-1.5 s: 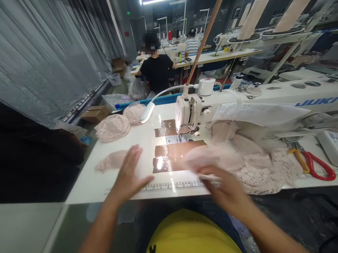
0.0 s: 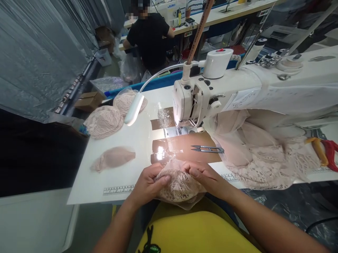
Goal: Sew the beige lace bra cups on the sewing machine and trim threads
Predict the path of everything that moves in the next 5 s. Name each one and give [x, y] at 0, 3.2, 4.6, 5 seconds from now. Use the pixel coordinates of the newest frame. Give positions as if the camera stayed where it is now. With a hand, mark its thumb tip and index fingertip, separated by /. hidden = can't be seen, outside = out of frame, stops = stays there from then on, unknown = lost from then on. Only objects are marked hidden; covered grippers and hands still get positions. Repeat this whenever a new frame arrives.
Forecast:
beige lace bra cup: [178, 185] [192, 187] [182, 187] [181, 186]
right hand: [185, 172]/[182, 178] [193, 190]/[192, 185] [177, 171]/[180, 175] [179, 168]/[184, 173]

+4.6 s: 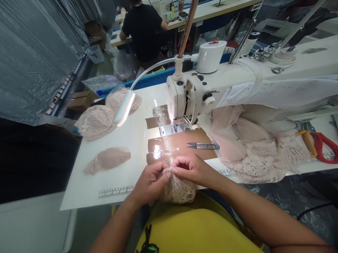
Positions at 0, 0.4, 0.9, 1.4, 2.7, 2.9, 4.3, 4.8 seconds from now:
beige lace bra cup: [178, 187] [177, 185] [140, 139] [162, 140] [164, 140] [164, 141] hidden hidden
small beige mesh cup piece: [109, 160] [109, 160] [109, 160] [109, 160] [109, 160] [109, 160] [153, 173] [169, 181]
left hand: [171, 173]/[168, 176] [175, 170]/[172, 174] [146, 139]/[144, 145] [181, 146]/[179, 152] [171, 135]/[174, 131] [169, 135]/[173, 128] [146, 181]/[148, 176] [157, 165]/[154, 172]
right hand: [173, 170]/[177, 174] [175, 168]/[180, 173] [199, 144]/[195, 145] [187, 145]/[182, 149] [187, 140]/[177, 136] [186, 139]/[177, 135] [149, 178]/[151, 181] [167, 183]/[167, 176]

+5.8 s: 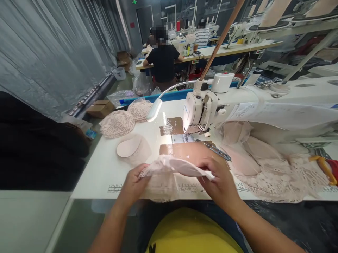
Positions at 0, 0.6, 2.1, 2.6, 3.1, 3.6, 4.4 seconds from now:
beige lace bra cup: [172, 174] [185, 189] [178, 184] [182, 181] [187, 181] [167, 138] [175, 145]
left hand: [152, 174]/[157, 167] [172, 197]/[177, 180] [180, 182]/[178, 179] [178, 163]/[176, 172] [181, 159]/[181, 167] [173, 142]/[173, 145] [188, 146]/[190, 144]
right hand: [196, 171]/[197, 172] [187, 182]/[193, 180] [180, 168]/[181, 175] [180, 161]/[185, 167] [187, 154]/[188, 162] [203, 145]/[200, 149] [195, 148]/[188, 145]

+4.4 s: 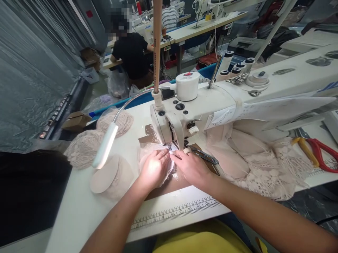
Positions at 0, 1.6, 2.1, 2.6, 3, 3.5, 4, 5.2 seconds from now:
beige lace bra cup: [157, 162] [166, 190] [164, 188] [170, 189] [171, 187] [163, 177] [157, 171] [157, 175]
left hand: [170, 161]/[173, 155] [161, 169]/[157, 168] [153, 165]/[153, 156] [171, 176]/[175, 169] [168, 169]/[171, 156] [160, 167]/[170, 155] [170, 174]/[170, 178] [172, 180]/[180, 176]
right hand: [179, 159]/[172, 156] [182, 169]/[172, 168] [181, 168]/[172, 168] [182, 164]/[178, 167] [183, 161]/[176, 161] [181, 161]/[175, 162] [184, 161]/[177, 161] [191, 181]/[181, 181]

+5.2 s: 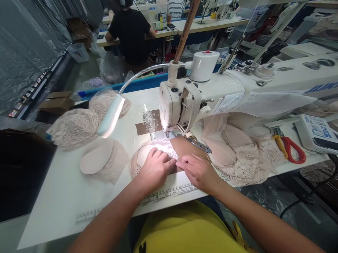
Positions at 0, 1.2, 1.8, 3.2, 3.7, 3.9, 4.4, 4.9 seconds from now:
beige lace bra cup: [154, 159] [152, 158] [150, 147] [145, 139] [144, 137] [156, 156] [156, 158] [155, 153]
left hand: [169, 164]/[176, 161] [160, 154]/[169, 145] [157, 147]/[167, 139] [159, 141]/[167, 136] [156, 141]/[162, 136] [160, 148]/[161, 145] [166, 149]/[170, 144] [162, 148]/[169, 141]
right hand: [186, 165]/[177, 165] [183, 156]/[176, 157] [180, 152]/[175, 153] [177, 145]/[168, 142] [177, 143]/[168, 141] [178, 142]/[171, 143] [178, 146]/[170, 145] [177, 145]/[169, 142]

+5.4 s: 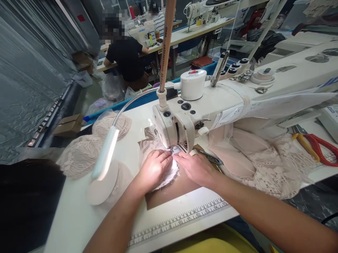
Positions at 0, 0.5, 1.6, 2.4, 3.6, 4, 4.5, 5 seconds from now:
beige lace bra cup: [158, 166] [156, 160] [155, 159] [154, 159] [154, 157] [153, 153] [151, 144] [136, 154]
round beige pad with mesh lining: [108, 186] [108, 186] [108, 186] [108, 186] [108, 186] [108, 186] [108, 186] [103, 198]
left hand: [169, 164]/[175, 157] [168, 162]/[172, 154] [171, 168]/[174, 159] [171, 168]/[173, 161] [173, 169]/[175, 163] [168, 162]/[171, 155] [155, 152]/[157, 146] [98, 177]/[92, 178]
right hand: [184, 161]/[174, 158] [183, 161]/[173, 157] [184, 164]/[174, 161] [183, 161]/[174, 157] [186, 166]/[177, 165] [183, 161]/[174, 157] stops

